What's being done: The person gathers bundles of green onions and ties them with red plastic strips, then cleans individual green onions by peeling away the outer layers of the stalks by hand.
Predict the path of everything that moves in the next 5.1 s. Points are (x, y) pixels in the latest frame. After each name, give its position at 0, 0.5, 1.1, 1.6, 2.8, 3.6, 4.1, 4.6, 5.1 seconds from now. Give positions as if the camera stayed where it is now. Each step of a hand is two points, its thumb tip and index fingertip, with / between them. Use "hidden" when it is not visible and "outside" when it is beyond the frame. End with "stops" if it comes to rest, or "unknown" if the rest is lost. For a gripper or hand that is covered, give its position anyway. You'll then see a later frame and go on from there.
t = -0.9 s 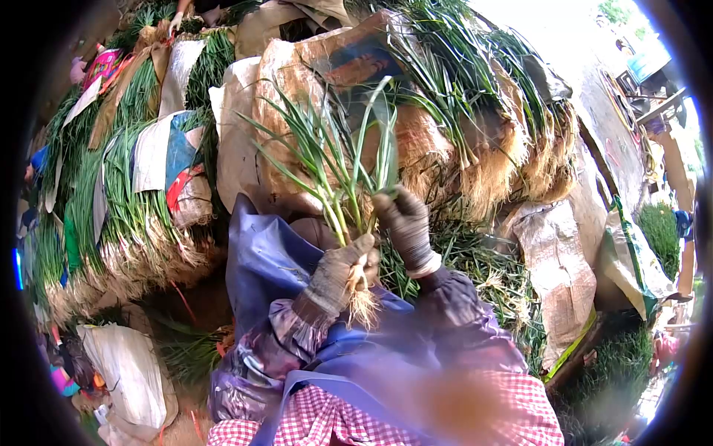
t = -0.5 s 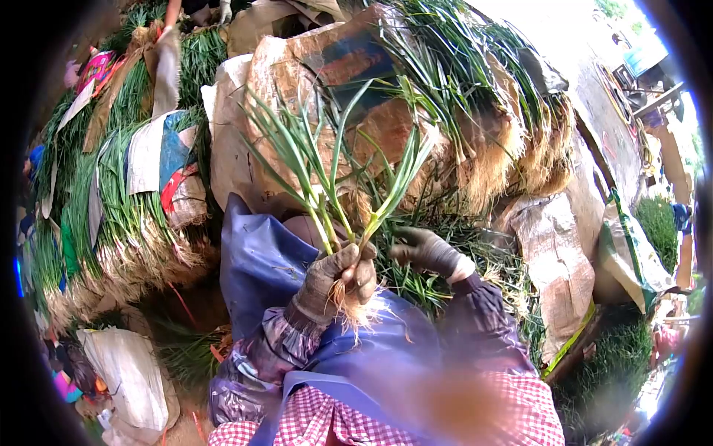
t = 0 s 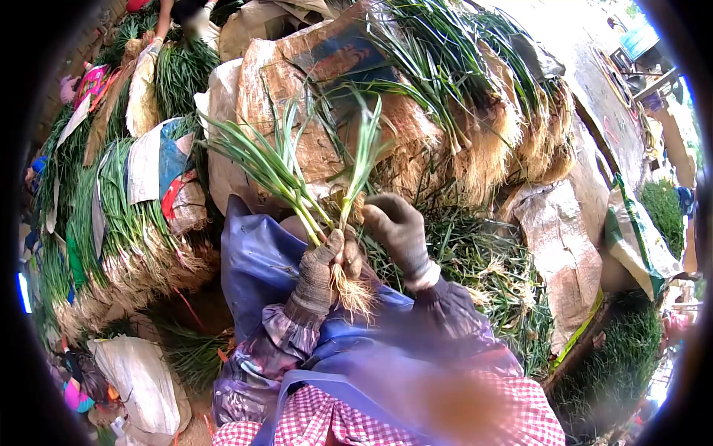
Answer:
bunch of green onions: (321, 221) (315, 218) (319, 215) (306, 201) (324, 199) (291, 197) (320, 192) (332, 210) (322, 221)
single green onion: hidden hidden hidden hidden hidden hidden (445, 116) (364, 180) (360, 185)
left hand: (333, 230)/(340, 251) (324, 231)/(344, 231) (329, 229)/(347, 234) (309, 224)/(335, 226) (344, 213)/(354, 223) (310, 217)/(323, 218) (348, 213)/(361, 217) (349, 230)/(361, 222) (346, 242)/(357, 236)
right hand: (368, 208)/(365, 208) (391, 235)/(401, 210) (365, 305)/(374, 307) (360, 225)/(356, 212) (353, 186)/(351, 188) (396, 231)/(401, 228) (448, 139)/(454, 141) (354, 207)/(351, 171) (378, 184)/(385, 167)

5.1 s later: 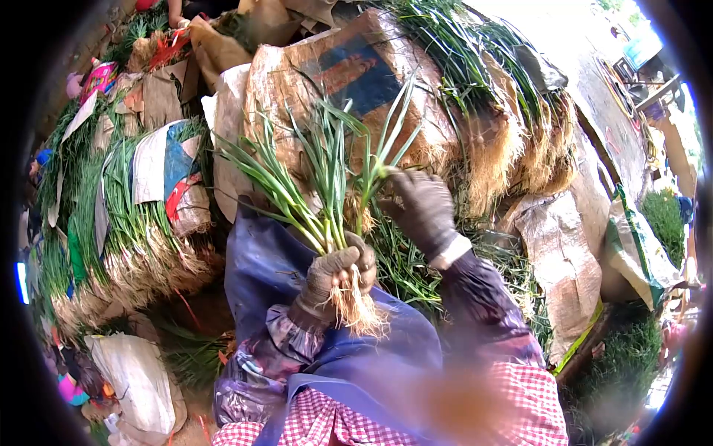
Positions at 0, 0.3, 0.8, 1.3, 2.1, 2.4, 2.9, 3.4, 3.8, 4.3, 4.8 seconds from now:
bunch of green onions: (328, 229) (312, 225) (328, 224) (342, 217) (321, 187) (330, 194) (329, 210) (346, 219) (294, 205) (311, 190) (308, 188)
single green onion: (365, 195) (344, 198) (375, 195) (409, 232) hidden hidden hidden hidden hidden hidden hidden
single green onion: hidden hidden hidden hidden (475, 115) (442, 134) (392, 177) (379, 190) hidden hidden hidden
left hand: (351, 251)/(361, 245) (339, 248)/(347, 249) (358, 260)/(358, 254) (363, 258)/(365, 255) (345, 202)/(353, 201) (364, 211)/(369, 208) (363, 230)/(363, 225) (378, 253)/(380, 253) (304, 250)/(326, 213) (336, 217)/(339, 214) (335, 212)/(349, 225)
right hand: (382, 194)/(390, 177) (397, 288)/(396, 282) (357, 236)/(358, 227) (395, 271)/(390, 278) (481, 133)/(489, 137) (430, 174)/(438, 178) (381, 261)/(389, 258) (384, 214)/(402, 225) (461, 173)/(469, 175) (440, 261)/(433, 257) (472, 120)/(474, 113)

